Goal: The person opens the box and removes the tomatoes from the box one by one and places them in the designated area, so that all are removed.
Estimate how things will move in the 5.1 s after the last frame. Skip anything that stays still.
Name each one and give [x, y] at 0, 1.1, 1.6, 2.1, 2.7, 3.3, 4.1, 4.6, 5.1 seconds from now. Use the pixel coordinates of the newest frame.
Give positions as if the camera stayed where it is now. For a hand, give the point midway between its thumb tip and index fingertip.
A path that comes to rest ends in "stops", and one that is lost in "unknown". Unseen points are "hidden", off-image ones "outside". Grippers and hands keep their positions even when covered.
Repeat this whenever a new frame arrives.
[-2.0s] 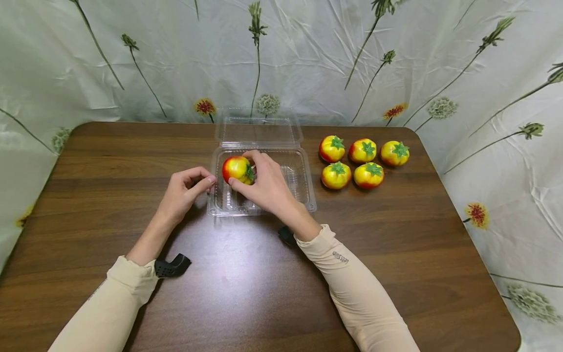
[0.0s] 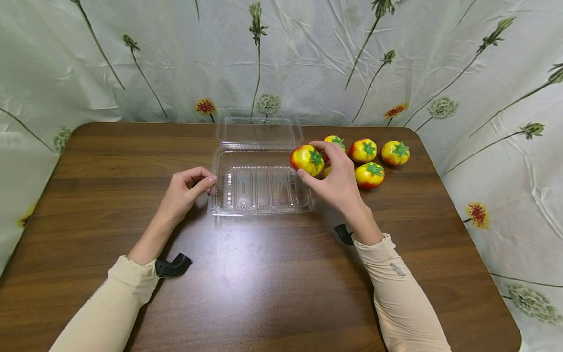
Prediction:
yellow and red tomato: [307, 160] [359, 159] [381, 157] [396, 158] [406, 168] [399, 176] stops
right hand: [303, 158] [356, 154] [379, 151] [395, 153] [406, 162] [399, 172] [399, 171] [406, 164] unknown

